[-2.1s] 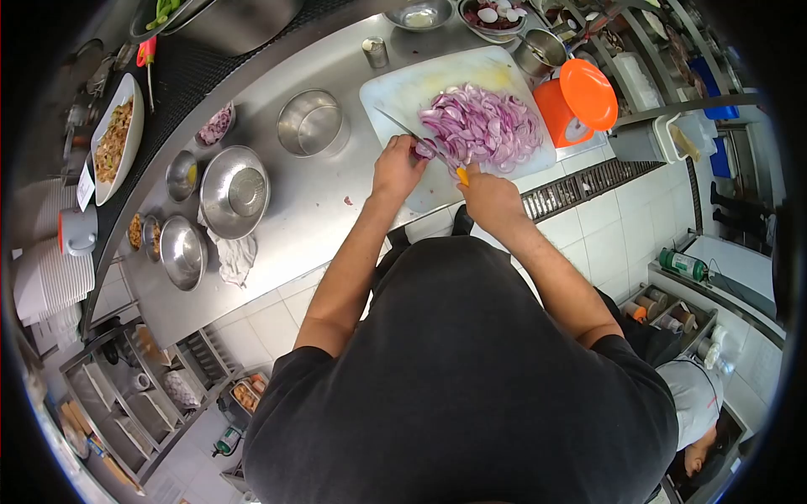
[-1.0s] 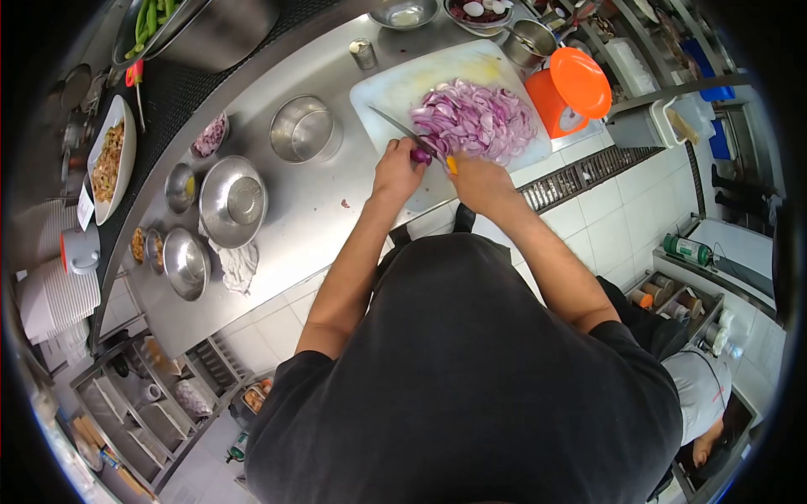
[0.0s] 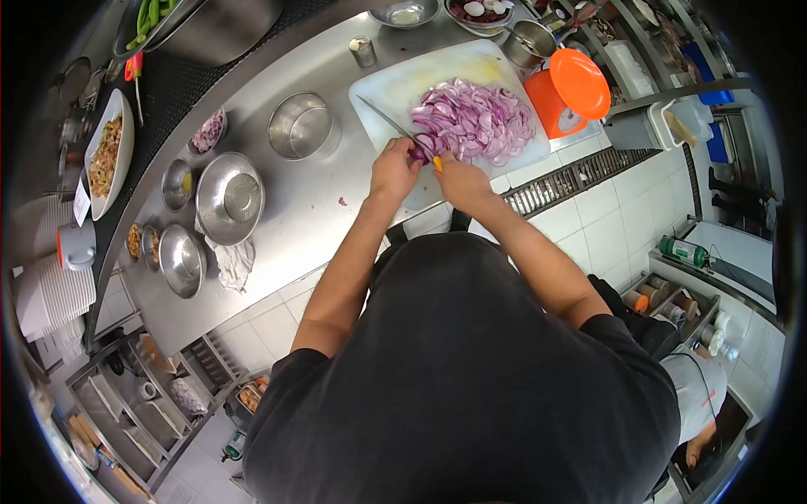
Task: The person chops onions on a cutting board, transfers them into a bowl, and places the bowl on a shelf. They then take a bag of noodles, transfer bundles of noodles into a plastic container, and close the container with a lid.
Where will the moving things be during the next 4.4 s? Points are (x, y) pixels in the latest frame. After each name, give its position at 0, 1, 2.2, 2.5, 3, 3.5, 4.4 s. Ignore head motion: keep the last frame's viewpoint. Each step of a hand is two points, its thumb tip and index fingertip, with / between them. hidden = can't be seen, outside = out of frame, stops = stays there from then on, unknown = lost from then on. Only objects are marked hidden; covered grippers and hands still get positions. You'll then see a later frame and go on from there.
chef's knife with orange handle: (414, 142) (417, 142) (425, 148) (416, 142) (422, 148) (419, 135) (435, 170)
left hand: (419, 163)/(412, 149) (422, 161)/(417, 146) (418, 158)/(413, 151) (418, 158)/(413, 151) (417, 158)/(412, 150) (420, 161)/(416, 153) (437, 138)/(420, 119)
right hand: (439, 176)/(449, 168) (444, 176)/(456, 168) (447, 180)/(459, 166) (439, 175)/(450, 165) (444, 181)/(455, 172) (443, 171)/(456, 164) (454, 193)/(462, 181)

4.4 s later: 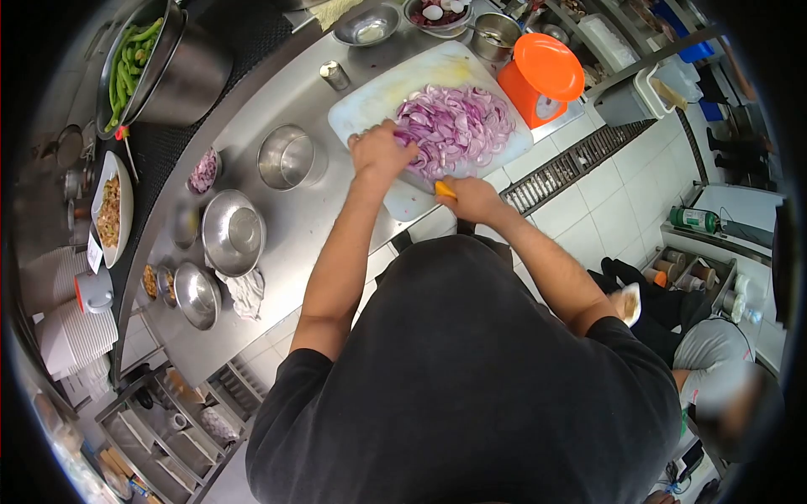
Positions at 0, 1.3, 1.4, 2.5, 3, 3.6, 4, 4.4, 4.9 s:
chef's knife with orange handle: (419, 180) (392, 153) (393, 154) (397, 154) (402, 156) (395, 157) (395, 158) (403, 144) (417, 145)
left hand: (414, 149)/(395, 133) (400, 174)/(391, 161) (400, 173)/(390, 161) (399, 172)/(393, 160) (410, 172)/(394, 158) (400, 169)/(395, 164) (401, 171)/(396, 165) (387, 170)/(380, 151) (317, 186)/(315, 182)
right hand: (440, 200)/(448, 186) (423, 179)/(432, 169) (423, 182)/(432, 174) (422, 185)/(434, 171) (426, 185)/(437, 174) (422, 187)/(433, 178) (421, 189)/(432, 180) (432, 175)/(445, 166) (440, 178)/(459, 174)

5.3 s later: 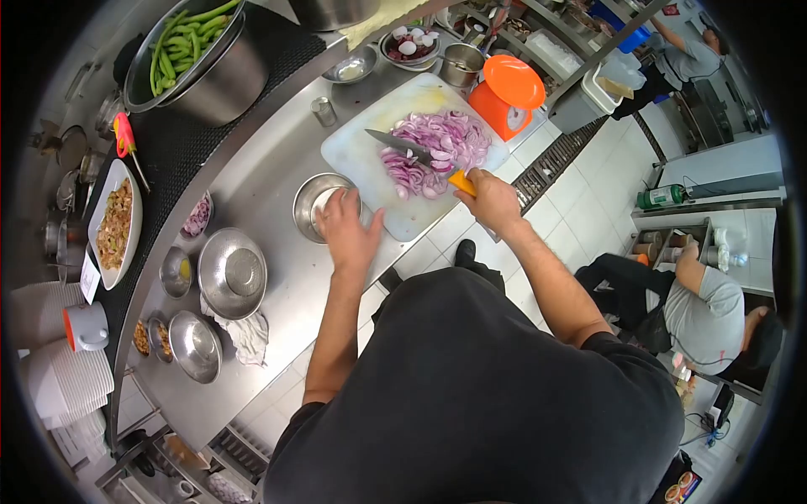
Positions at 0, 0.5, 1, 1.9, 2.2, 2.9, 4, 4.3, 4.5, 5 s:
chef's knife with orange handle: (426, 159) (461, 179) (492, 175) (495, 203) (471, 210) (473, 206) (433, 197) (512, 182) (538, 193) (510, 189)
sliced red onions: (438, 149) (438, 149) (438, 149) (438, 149) (438, 149) (409, 160) (311, 204) (428, 143) stops
left hand: (381, 211)/(360, 189) (450, 163)/(422, 127) (407, 131)/(369, 123) (470, 167)/(434, 142) (454, 158)/(429, 146) (437, 157)/(424, 150) (322, 183)/(312, 185) (379, 154)/(361, 147) (462, 151)/(440, 132) (483, 150)/(452, 124)
right hand: (458, 194)/(472, 181) (487, 198)/(489, 180) (521, 192)/(521, 186) (515, 220)/(517, 231) (484, 219)/(490, 228) (487, 216)/(497, 225) (463, 191)/(477, 201) (540, 201)/(542, 215) (559, 216)/(560, 230) (529, 204)/(534, 213)

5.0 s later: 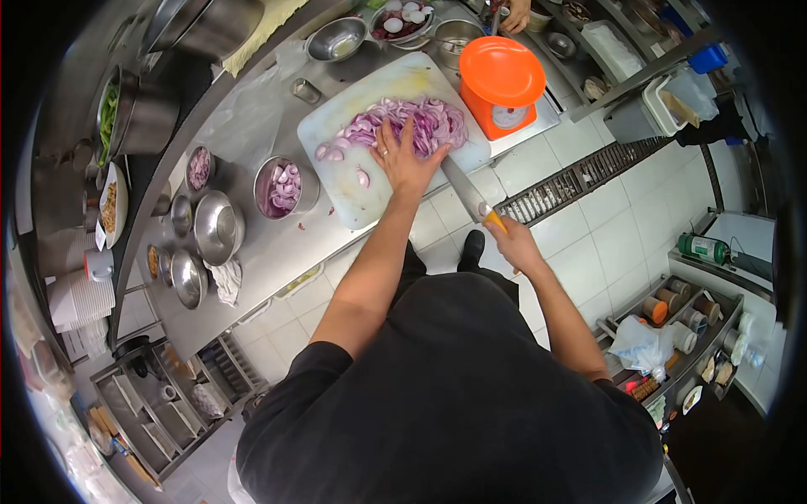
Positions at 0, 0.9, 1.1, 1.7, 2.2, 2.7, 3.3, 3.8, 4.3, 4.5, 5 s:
chef's knife with orange handle: (472, 199) (429, 196) (412, 193) (304, 211) (331, 214) (498, 204) (483, 184) (437, 180) (428, 188) (408, 190) (311, 224)
sliced red onions: (410, 129) (401, 130) (385, 126) (277, 173) (284, 175) (391, 126) (391, 126) (411, 123) (413, 119) (387, 113) (299, 156)
left hand: (447, 149)/(411, 117) (411, 138)/(395, 125) (385, 134)/(368, 125) (282, 173)/(269, 172) (282, 169)/(277, 170) (292, 158)/(279, 157) (472, 130)/(450, 92) (426, 129)/(420, 111) (414, 123)/(403, 108) (381, 126)/(367, 113) (277, 174)/(260, 168)
right hand: (487, 222)/(498, 232) (436, 211)/(450, 223) (419, 211)/(439, 222) (310, 213)/(328, 222) (354, 215)/(377, 227) (509, 237)/(511, 249) (491, 211)/(494, 224) (442, 200)/(451, 211) (433, 201)/(439, 211) (416, 205)/(422, 214) (322, 233)/(337, 239)

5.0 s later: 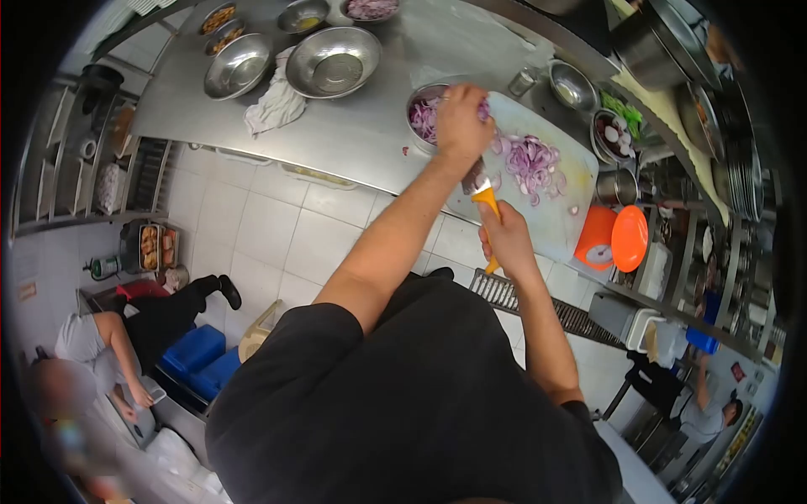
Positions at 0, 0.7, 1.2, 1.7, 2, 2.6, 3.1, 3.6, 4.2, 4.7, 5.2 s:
chef's knife with orange handle: (479, 186) (470, 169) (534, 249) (575, 262) (553, 243) (524, 232) (506, 226) (518, 228) (470, 179) (488, 186) (581, 220)
sliced red onions: (477, 113) (451, 115) (523, 159) (523, 159) (523, 159) (523, 159) (523, 159) (531, 152) (454, 110) (453, 114) (453, 123)
left hand: (486, 117)/(485, 97) (481, 118)/(467, 105) (476, 105)/(461, 101) (520, 152)/(514, 123) (534, 156)/(523, 133) (549, 197)/(556, 163) (531, 180)/(538, 169) (542, 168)/(548, 156) (457, 113)/(450, 103) (462, 105)/(457, 100) (467, 109)/(459, 107)
right hand: (482, 204)/(481, 219) (479, 180)/(472, 191) (539, 281)/(530, 288) (560, 281)/(564, 288) (540, 269)/(546, 274) (517, 256)/(509, 267) (502, 245)/(495, 256) (511, 253)/(506, 264) (476, 196)/(469, 208) (498, 210)/(493, 224) (572, 248)/(578, 251)

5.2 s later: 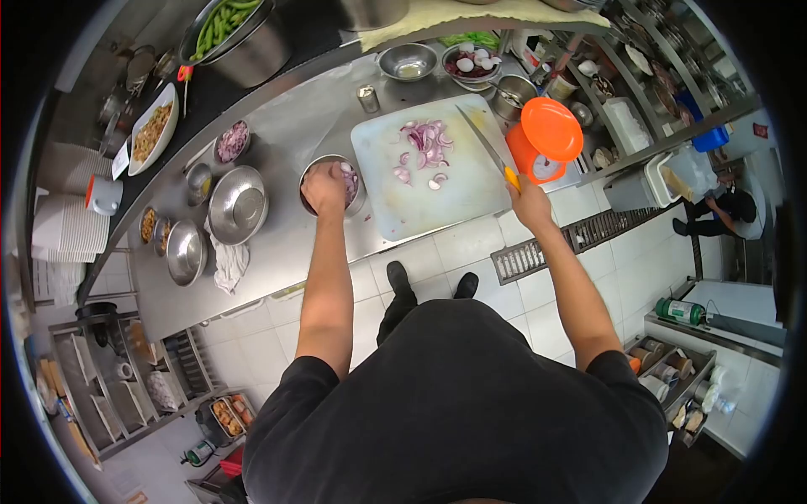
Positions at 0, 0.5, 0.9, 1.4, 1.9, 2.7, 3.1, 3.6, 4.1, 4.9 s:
chef's knife with orange handle: (496, 156) (456, 158) (485, 186) (448, 212) (434, 216) (374, 223) (447, 214) (462, 192) (465, 204) (417, 223)
left hand: (336, 164)/(332, 167) (382, 159)/(372, 146) (422, 154)/(400, 133) (447, 170)/(433, 146) (427, 163)/(421, 154) (327, 165)/(317, 163) (339, 172)/(326, 165) (348, 175)/(346, 156) (403, 177)/(383, 159) (396, 173)/(398, 157)
right hand: (508, 185)/(518, 182) (481, 181)/(484, 169) (503, 218)/(509, 219) (458, 236)/(462, 249) (440, 236)/(445, 250) (394, 242)/(407, 248) (481, 243)/(489, 247) (482, 224)/(492, 219) (483, 241)/(488, 252) (426, 244)/(433, 255)

